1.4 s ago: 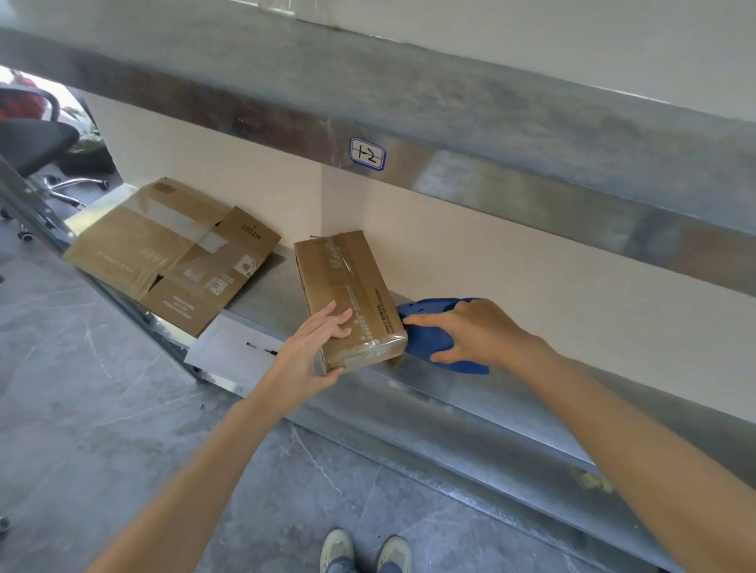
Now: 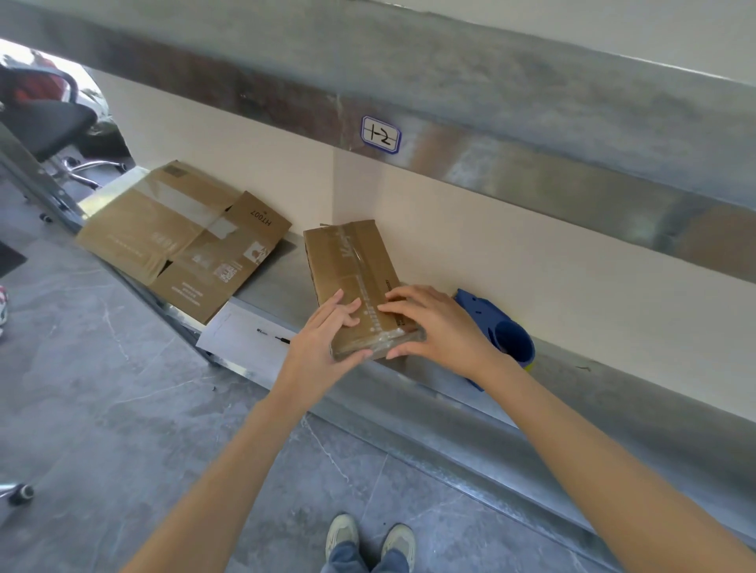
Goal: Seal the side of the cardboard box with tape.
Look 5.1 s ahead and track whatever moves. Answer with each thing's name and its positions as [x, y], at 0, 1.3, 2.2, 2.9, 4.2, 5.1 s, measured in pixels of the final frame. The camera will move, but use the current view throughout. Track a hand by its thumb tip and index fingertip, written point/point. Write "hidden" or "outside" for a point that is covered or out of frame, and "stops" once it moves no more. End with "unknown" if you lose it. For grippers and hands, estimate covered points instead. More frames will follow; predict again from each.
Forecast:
left hand: [373, 350]/[356, 327] [342, 340]/[355, 324] [345, 350]/[357, 318] [340, 346]/[357, 319] [358, 352]/[355, 321] [341, 366]/[355, 320]
right hand: [386, 351]/[380, 301] [400, 324]/[382, 304] [419, 333]/[383, 304] [409, 308]/[387, 303] [396, 341]/[387, 301] [420, 344]/[386, 303]

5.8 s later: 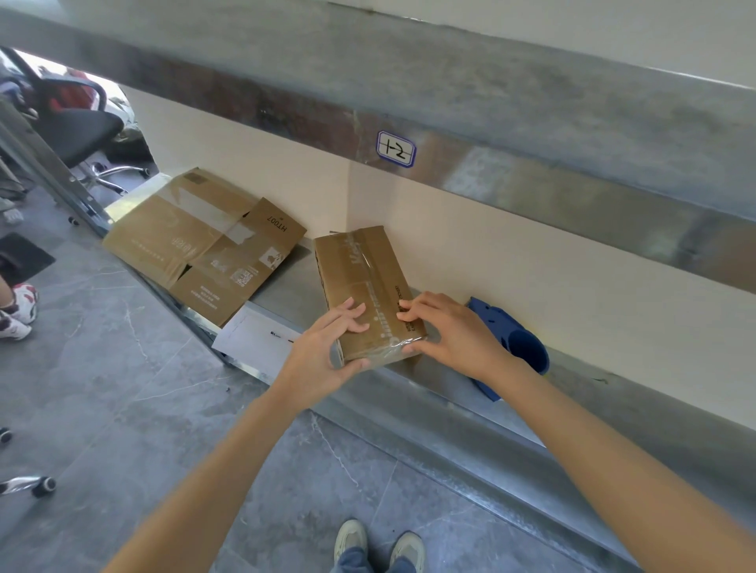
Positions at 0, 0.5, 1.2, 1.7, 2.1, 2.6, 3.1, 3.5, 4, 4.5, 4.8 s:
small taped cardboard box: [367, 297] [366, 294] [365, 294] [365, 295] [368, 297] [367, 297] [368, 299] [364, 295] [349, 295] [342, 290] [346, 289]
left hand: [370, 361]/[366, 329] [377, 357]/[366, 330] [378, 341]/[366, 332] [354, 349]/[365, 332] [363, 356]/[367, 333] [360, 361]/[367, 333] [358, 366]/[365, 327] [371, 363]/[363, 331] [325, 328]/[344, 257] [321, 297]/[317, 244] [310, 297]/[299, 247]
right hand: [401, 347]/[400, 314] [387, 345]/[398, 313] [384, 338]/[398, 316] [409, 335]/[399, 319] [405, 334]/[398, 319] [419, 327]/[399, 318] [418, 351]/[394, 313] [391, 350]/[396, 318] [386, 349]/[405, 316] [346, 339]/[411, 301] [376, 335]/[422, 285]

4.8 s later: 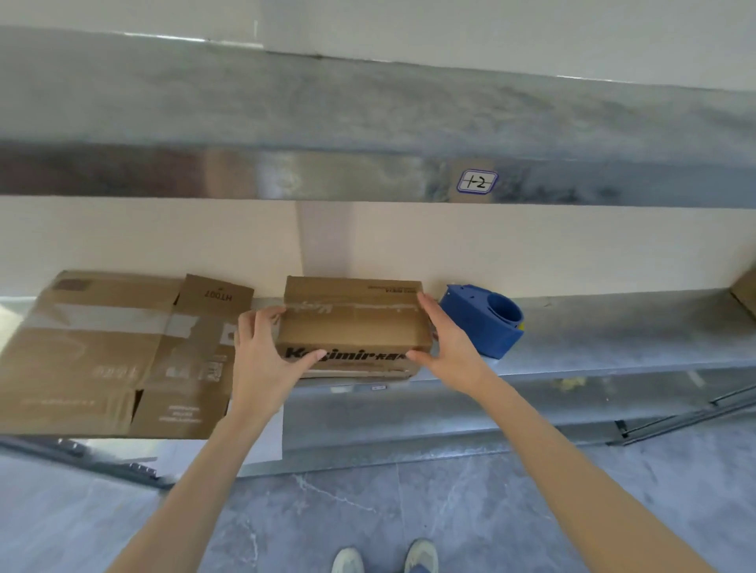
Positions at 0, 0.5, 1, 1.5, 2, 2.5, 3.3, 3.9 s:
small taped cardboard box: [354, 326] [354, 322] [357, 320] [362, 324] [377, 330] [344, 339] [369, 352] [385, 325]
left hand: [323, 351]/[284, 308] [343, 349]/[288, 286] [339, 348]/[285, 285] [308, 359]/[287, 306] [319, 371]/[308, 287] [310, 406]/[268, 321] [401, 400]/[360, 382] [416, 379]/[391, 352]
right hand: [403, 354]/[418, 292] [380, 351]/[413, 283] [381, 348]/[423, 282] [401, 354]/[422, 284] [422, 349]/[434, 306] [403, 338]/[403, 298] [419, 382]/[396, 326] [445, 321]/[425, 299]

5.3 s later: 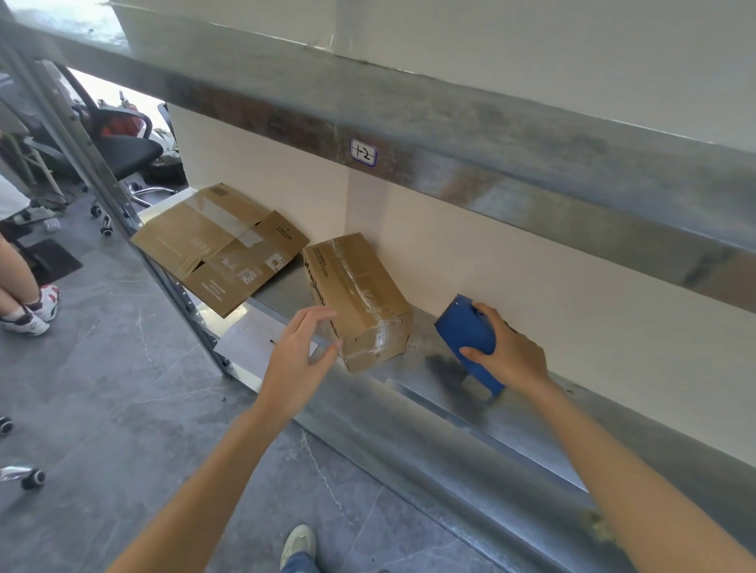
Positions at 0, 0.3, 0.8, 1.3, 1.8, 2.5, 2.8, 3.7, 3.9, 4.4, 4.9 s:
blue tape dispenser: [471, 340] [469, 337] [425, 350] [408, 352] [428, 359] [412, 365] [410, 362] [408, 353] [411, 353] [412, 355] [415, 347]
left hand: [339, 338]/[338, 314] [380, 321]/[386, 290] [361, 339]/[391, 332] [345, 334]/[350, 338] [332, 343]/[332, 337] [334, 334]/[332, 302] [337, 330]/[343, 306] [345, 331]/[338, 319] [340, 323]/[340, 318] [346, 337]/[341, 315] [353, 360]/[345, 315]
right hand: [461, 345]/[474, 305] [462, 352]/[465, 296] [421, 378]/[411, 316] [405, 368]/[388, 309] [423, 374]/[408, 316] [406, 378]/[393, 320] [405, 374]/[393, 316] [402, 363]/[395, 304] [405, 366]/[397, 306] [405, 368]/[396, 308] [404, 363]/[398, 301]

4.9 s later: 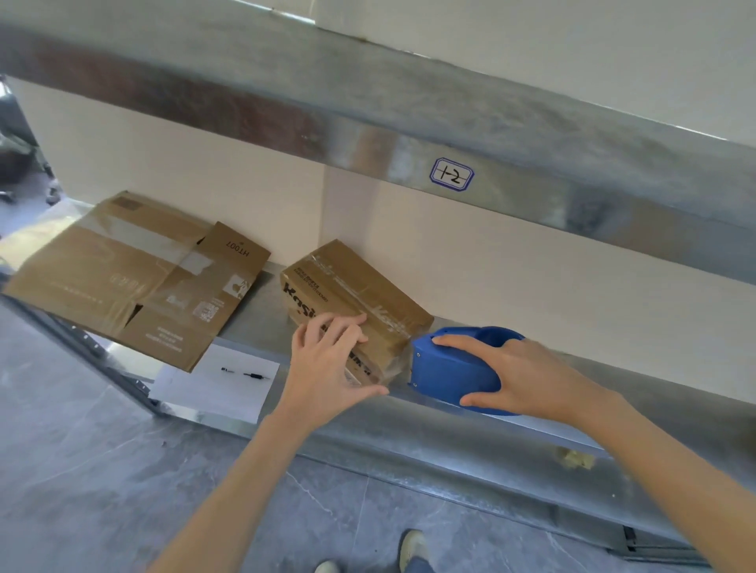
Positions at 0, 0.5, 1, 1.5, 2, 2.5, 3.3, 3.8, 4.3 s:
small taped cardboard box: [356, 310] [359, 313] [359, 325] stops
blue tape dispenser: [467, 369] [465, 360] [489, 355] [517, 341] [485, 346] [481, 339] [473, 344] [470, 347] [490, 338]
left hand: [388, 392]/[363, 343] [381, 382]/[383, 337] [364, 386]/[365, 342] [365, 387]/[369, 341] [366, 386]/[364, 333] [367, 381]/[364, 329] [365, 383]/[360, 331] [379, 385]/[365, 333] [382, 367]/[361, 334]
right hand: [457, 388]/[440, 323] [457, 381]/[427, 327] [472, 369]/[443, 327] [497, 349]/[473, 304] [460, 355]/[436, 310] [454, 345]/[427, 304] [451, 351]/[459, 306] [457, 334]/[465, 306] [391, 361]/[383, 329]

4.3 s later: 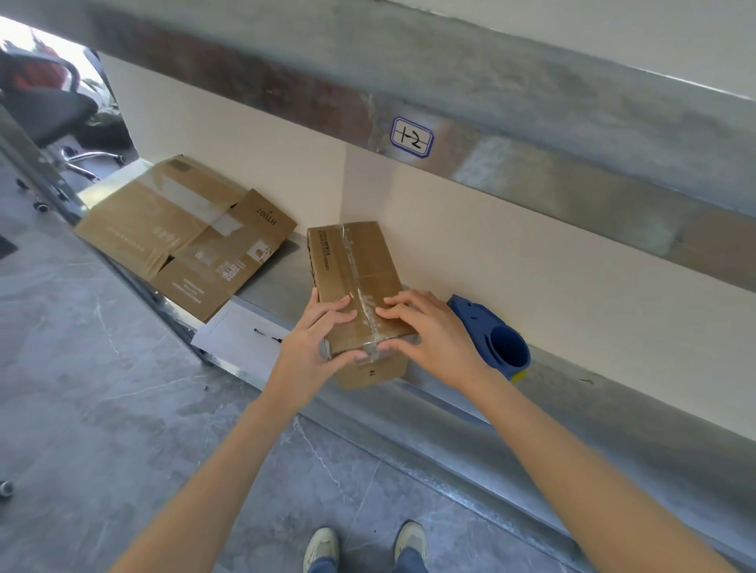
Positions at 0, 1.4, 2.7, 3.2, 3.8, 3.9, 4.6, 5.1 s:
left hand: [366, 347]/[354, 312] [353, 357]/[353, 311] [333, 339]/[351, 312] [335, 341]/[352, 312] [331, 342]/[353, 311] [327, 343]/[355, 310] [329, 336]/[351, 312] [328, 335]/[353, 310]
right hand: [378, 342]/[379, 310] [397, 338]/[402, 293] [393, 321]/[382, 307] [400, 323]/[384, 308] [411, 325]/[389, 307] [419, 332]/[390, 307] [413, 314]/[393, 298] [405, 314]/[391, 296]

